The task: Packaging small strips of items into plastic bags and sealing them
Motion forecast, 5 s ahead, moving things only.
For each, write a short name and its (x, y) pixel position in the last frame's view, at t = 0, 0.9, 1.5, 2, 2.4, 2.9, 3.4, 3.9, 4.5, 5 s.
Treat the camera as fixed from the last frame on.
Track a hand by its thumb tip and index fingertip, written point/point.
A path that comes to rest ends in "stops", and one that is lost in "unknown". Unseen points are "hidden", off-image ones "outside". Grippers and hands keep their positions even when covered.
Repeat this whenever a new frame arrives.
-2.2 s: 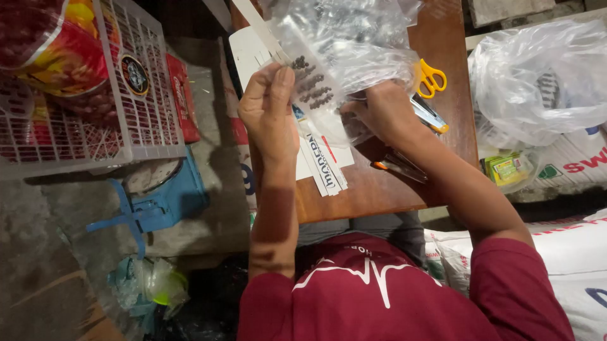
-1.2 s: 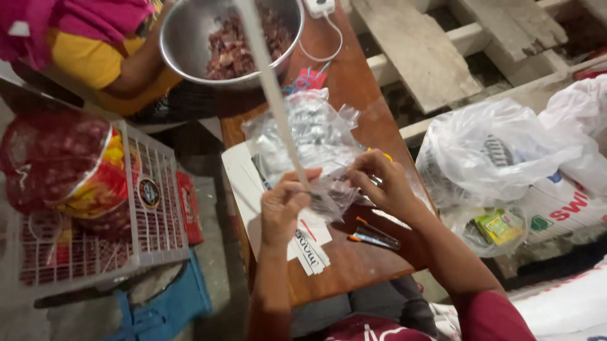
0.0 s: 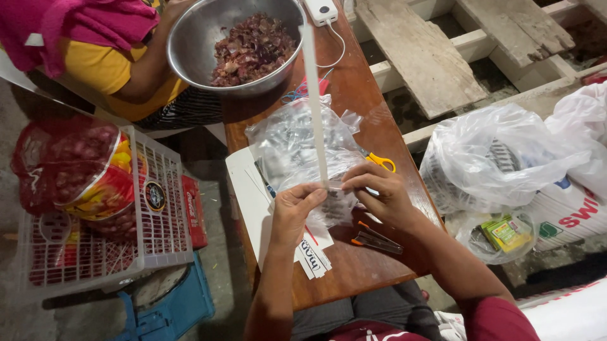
white cardboard strip with peppercorn packets: (318, 144) (343, 158) (320, 161) (343, 162) (340, 164) (323, 161) (351, 166) (350, 166) (344, 168) (339, 166)
small clear peppercorn packet: (341, 191) (348, 201) (354, 175) (353, 182) (350, 187) (357, 177) (352, 194) (350, 195) (344, 202) (343, 202)
left hand: (327, 191)/(327, 186) (334, 201)/(336, 194) (325, 188)/(324, 186) (342, 195)/(341, 190) (341, 193)/(338, 188) (326, 190)/(327, 183) (349, 198)/(348, 193) (348, 199)/(349, 193) (345, 196)/(342, 191) (338, 192)/(338, 190)
right hand: (353, 187)/(343, 190) (360, 194)/(358, 194) (362, 169)/(363, 168) (357, 174)/(359, 174) (353, 177)/(356, 176) (367, 166)/(367, 161) (350, 184)/(354, 174) (347, 186)/(355, 177) (338, 186)/(349, 165) (352, 176)/(359, 151)

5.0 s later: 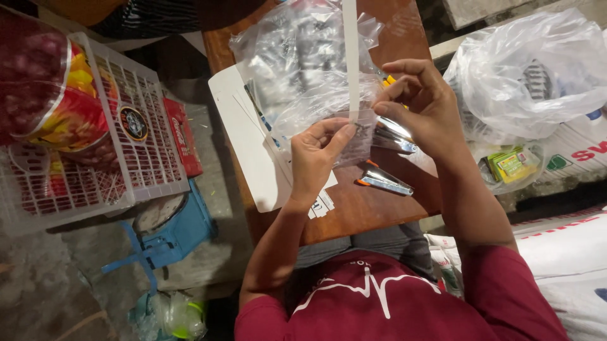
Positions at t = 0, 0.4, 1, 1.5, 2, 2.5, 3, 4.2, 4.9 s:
white cardboard strip with peppercorn packets: (354, 93) (356, 93) (336, 84) (340, 94) (359, 97) (362, 94) (377, 95) (371, 99) (219, 107)
small orange-tipped metal stapler: (385, 180) (385, 180) (385, 180) (375, 178) (421, 135) (407, 119) (384, 132) (400, 130) (376, 178)
left hand: (350, 128)/(351, 124) (353, 128)/(353, 125) (338, 119)/(336, 115) (339, 121)/(339, 118) (356, 132)/(353, 128) (355, 134)/(355, 125) (359, 138)/(363, 129) (359, 138)/(360, 130) (223, 120)/(216, 112)
right hand: (372, 107)/(387, 72) (369, 111)/(380, 77) (385, 152)/(388, 142) (369, 196)/(374, 164) (393, 162)/(402, 118) (392, 141)/(388, 100) (370, 158)/(371, 120) (379, 152)/(387, 120) (326, 151)/(325, 155)

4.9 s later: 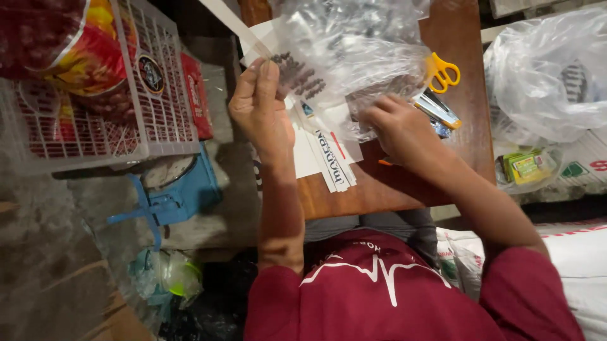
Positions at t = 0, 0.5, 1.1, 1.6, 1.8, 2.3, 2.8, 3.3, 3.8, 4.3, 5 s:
white cardboard strip with peppercorn packets: (268, 55) (276, 55) (287, 54) (299, 53) (297, 51) (384, 49) (410, 46) (420, 52) (391, 48) (438, 63) (443, 70)
small clear peppercorn packet: hidden hidden hidden hidden (365, 89) (412, 81) (425, 82) (432, 87) (431, 76) (427, 95) (428, 89)
left hand: (271, 70)/(263, 61) (280, 72)/(274, 63) (290, 73)/(284, 64) (307, 75)/(301, 68) (305, 76)/(298, 67) (382, 108)/(380, 96) (401, 104)/(399, 97) (409, 103)/(407, 97) (389, 87)/(384, 84) (417, 104)/(419, 102) (413, 113)/(417, 105)
right hand: (369, 120)/(367, 125) (376, 147)/(349, 116) (359, 86)/(379, 91) (357, 87)/(371, 90) (362, 89)/(378, 93) (418, 94)/(424, 63) (425, 84)/(424, 69) (437, 70)/(440, 70) (449, 61)/(451, 59) (425, 79)/(442, 79) (425, 80)/(445, 71)

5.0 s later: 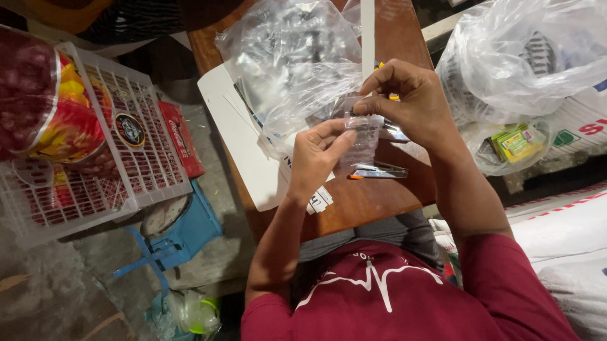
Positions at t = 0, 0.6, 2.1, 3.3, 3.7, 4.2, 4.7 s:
white cardboard strip with peppercorn packets: (368, 93) (356, 94) (350, 90) (313, 66) (302, 62) (314, 79) (337, 78)
small orange-tipped metal stapler: (379, 171) (379, 171) (379, 171) (370, 164) (400, 117) (376, 93) (361, 113)
small clear peppercorn packet: (357, 114) (352, 136) (351, 136) hidden hidden hidden hidden
left hand: (353, 135)/(357, 127) (349, 127)/(349, 120) (344, 125)/(346, 117) (321, 116)/(318, 111) (315, 114)/(311, 109) (318, 119)/(314, 113) (334, 124)/(331, 118)
right hand: (352, 106)/(366, 95) (344, 116)/(369, 104) (351, 108)/(368, 81) (363, 186)/(364, 161) (370, 161)/(371, 110) (344, 133)/(339, 82) (333, 147)/(335, 107)

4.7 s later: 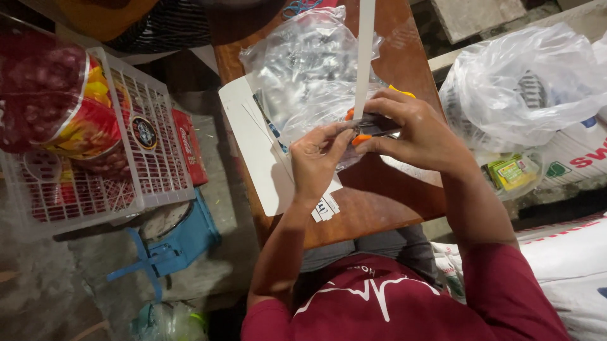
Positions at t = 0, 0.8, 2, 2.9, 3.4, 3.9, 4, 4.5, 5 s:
white cardboard strip with peppercorn packets: (361, 90) (377, 88) (319, 96) (294, 103) (295, 91) (295, 95) (301, 96) (378, 112) (379, 109)
small orange-tipped metal stapler: (376, 126) (378, 127) (374, 177) (377, 186) stops
small clear peppercorn packet: hidden hidden hidden hidden hidden (357, 136) (363, 135) (375, 143) (387, 146)
left hand: (356, 131)/(353, 125) (355, 132)/(355, 127) (321, 121)/(320, 119) (299, 120)/(296, 118) (297, 120)/(296, 116) (298, 117)/(297, 114) (304, 117)/(303, 115) (362, 149)/(361, 141) (369, 143)/(369, 139)
right hand: (355, 151)/(359, 114) (356, 148)/(363, 123) (371, 191)/(370, 170) (336, 144)/(331, 134) (344, 135)/(340, 132) (373, 132)/(365, 127) (374, 133)/(367, 126) (376, 128)/(383, 121) (396, 136)/(389, 133)

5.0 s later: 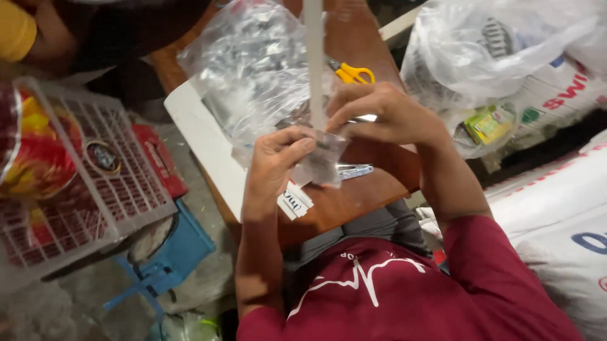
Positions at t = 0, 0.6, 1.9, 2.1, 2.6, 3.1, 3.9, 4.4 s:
white cardboard strip with peppercorn packets: (317, 102) (312, 98) (330, 107) (329, 108) (326, 106) (305, 95) (237, 83) (241, 90)
small orange-tipped metal stapler: (354, 171) (354, 171) (354, 171) (354, 171) (354, 171) (354, 171) (336, 170) (368, 111)
small clear peppercorn packet: (330, 142) (319, 121) (327, 140) (328, 140) (329, 143) (319, 141) hidden hidden
left hand: (316, 139)/(317, 134) (313, 128)/(309, 123) (322, 136)/(326, 131) (325, 135)/(325, 131) (322, 134)/(324, 130) (313, 130)/(311, 122) (258, 130)/(260, 120) (262, 128)/(263, 122)
right hand: (337, 130)/(330, 128) (329, 110)/(327, 102) (325, 119)/(346, 117) (324, 121)/(344, 120) (322, 121)/(338, 120) (325, 111)/(327, 111) (332, 199)/(319, 169) (348, 169)/(333, 117)

